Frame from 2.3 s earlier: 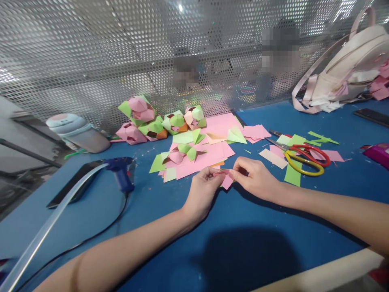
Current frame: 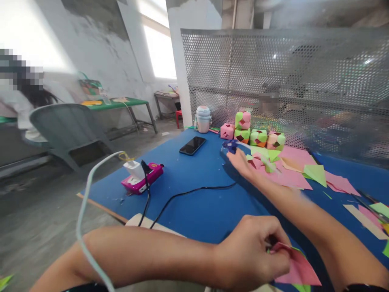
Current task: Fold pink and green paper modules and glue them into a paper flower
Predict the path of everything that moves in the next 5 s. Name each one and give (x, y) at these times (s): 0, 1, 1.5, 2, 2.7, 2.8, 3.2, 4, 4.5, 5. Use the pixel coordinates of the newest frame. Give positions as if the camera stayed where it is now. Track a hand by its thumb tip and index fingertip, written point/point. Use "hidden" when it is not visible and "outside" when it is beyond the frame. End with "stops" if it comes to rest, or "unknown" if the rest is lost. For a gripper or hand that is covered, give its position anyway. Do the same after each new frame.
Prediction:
folded pink and green paper module: (298, 268) (280, 196) (277, 197) (277, 198) (277, 198) (277, 198) (278, 199) (278, 198) stops
blue hot glue gun: hidden (313, 208) (306, 209) (308, 211) (307, 211) (308, 211) (311, 212) (310, 210) (316, 212) (325, 207)
left hand: (283, 259)/(289, 259) (279, 196)/(279, 192) (277, 196)/(275, 192) stops

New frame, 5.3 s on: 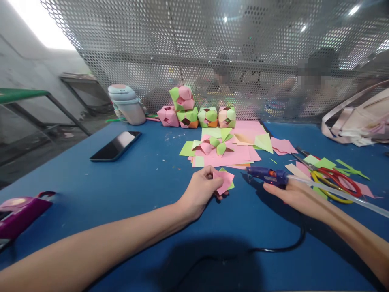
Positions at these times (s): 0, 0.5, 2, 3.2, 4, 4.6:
folded pink and green paper module: (224, 181) (233, 200) (250, 218) (250, 222) (239, 193) (234, 183)
blue hot glue gun: (269, 177) (262, 180) (265, 179) (265, 179) (265, 179) (275, 171)
left hand: (223, 183)/(220, 180) (234, 200)/(228, 197) (248, 204)/(246, 207) (248, 204)/(247, 211) (236, 187)/(233, 189) (229, 181)/(222, 182)
right hand: (265, 184)/(266, 189) (265, 191)/(270, 186) (256, 205)/(255, 212) (255, 207)/(256, 216) (282, 198)/(292, 202) (274, 181)/(276, 188)

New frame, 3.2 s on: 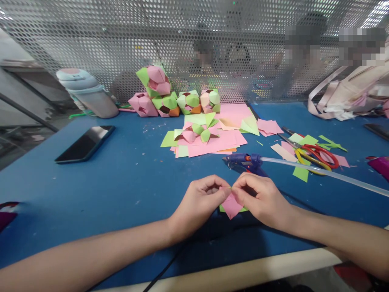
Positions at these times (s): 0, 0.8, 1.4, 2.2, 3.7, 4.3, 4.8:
folded pink and green paper module: (232, 204) (222, 178) (216, 169) (231, 151) (238, 165) (239, 161) (236, 160)
blue hot glue gun: (246, 162) (246, 162) (257, 153) hidden (268, 134) stops
left hand: (230, 189)/(230, 194) (219, 174)/(216, 176) (212, 168)/(204, 170) (230, 147)/(223, 146) (238, 154)/(242, 157) (237, 154)/(237, 157) (235, 152)/(233, 154)
right hand: (237, 190)/(237, 198) (265, 179)/(274, 181) (258, 163)/(260, 169) unknown

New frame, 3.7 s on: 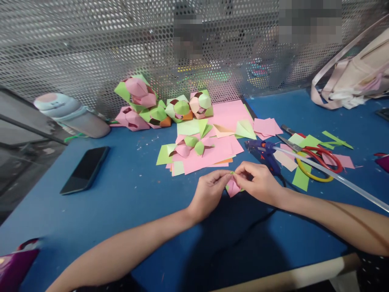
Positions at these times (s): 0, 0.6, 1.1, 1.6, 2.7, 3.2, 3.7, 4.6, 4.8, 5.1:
folded pink and green paper module: (233, 186) (234, 180) (231, 179) stops
blue hot glue gun: (263, 151) (263, 151) (263, 151) (263, 152) (252, 180) (252, 181) (253, 180) (253, 181) (255, 180) (257, 176)
left hand: (232, 175)/(236, 176) (231, 174)/(232, 175) (229, 171)/(228, 172) stops
right hand: (237, 176)/(238, 181) (235, 177)/(237, 178) (246, 182)/(244, 176) (262, 157)/(262, 154) (254, 186)/(255, 181) (254, 187)/(255, 182) (254, 187)/(256, 181) (253, 187)/(255, 182) (254, 186)/(257, 182) (255, 183)/(261, 181)

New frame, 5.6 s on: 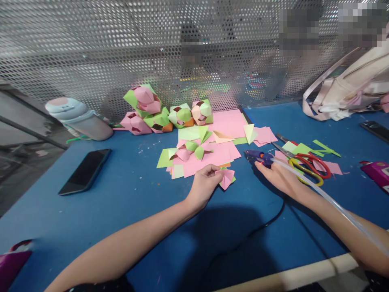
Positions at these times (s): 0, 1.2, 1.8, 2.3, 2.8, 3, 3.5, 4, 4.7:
folded pink and green paper module: (227, 178) (235, 192) (236, 194) (237, 195) (236, 194) (236, 196) (234, 185) (231, 189) (226, 177)
left hand: (224, 174)/(223, 175) (234, 183)/(232, 182) (233, 184)/(233, 187) (234, 185)/(234, 186) (233, 185)/(233, 186) (233, 187)/(235, 189) (235, 185)/(230, 179) (233, 185)/(230, 182) (228, 172)/(226, 173)
right hand: (257, 163)/(259, 162) (236, 183)/(238, 185) (237, 182)/(238, 186) (237, 184)/(238, 189) (239, 183)/(240, 189) (239, 184)/(235, 189) (239, 181)/(242, 184) (238, 184)/(240, 189) (273, 177)/(283, 177)

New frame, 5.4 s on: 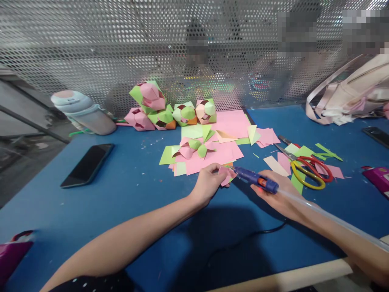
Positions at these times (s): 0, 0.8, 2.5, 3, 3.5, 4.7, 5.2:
folded pink and green paper module: (228, 176) (229, 177) (229, 177) (230, 178) (230, 181) (235, 188) (236, 191)
blue hot glue gun: (257, 180) (253, 182) (258, 180) (265, 162) hidden (268, 162) (268, 162)
left hand: (230, 172)/(228, 173) (231, 173)/(230, 175) (231, 172)/(230, 172) (230, 172)/(231, 173) (232, 175)/(231, 176) (234, 178)/(233, 181) (236, 180)/(236, 183)
right hand: (254, 186)/(255, 181) (254, 189)/(256, 185) (257, 185)/(261, 184) (263, 166)/(266, 165) unknown

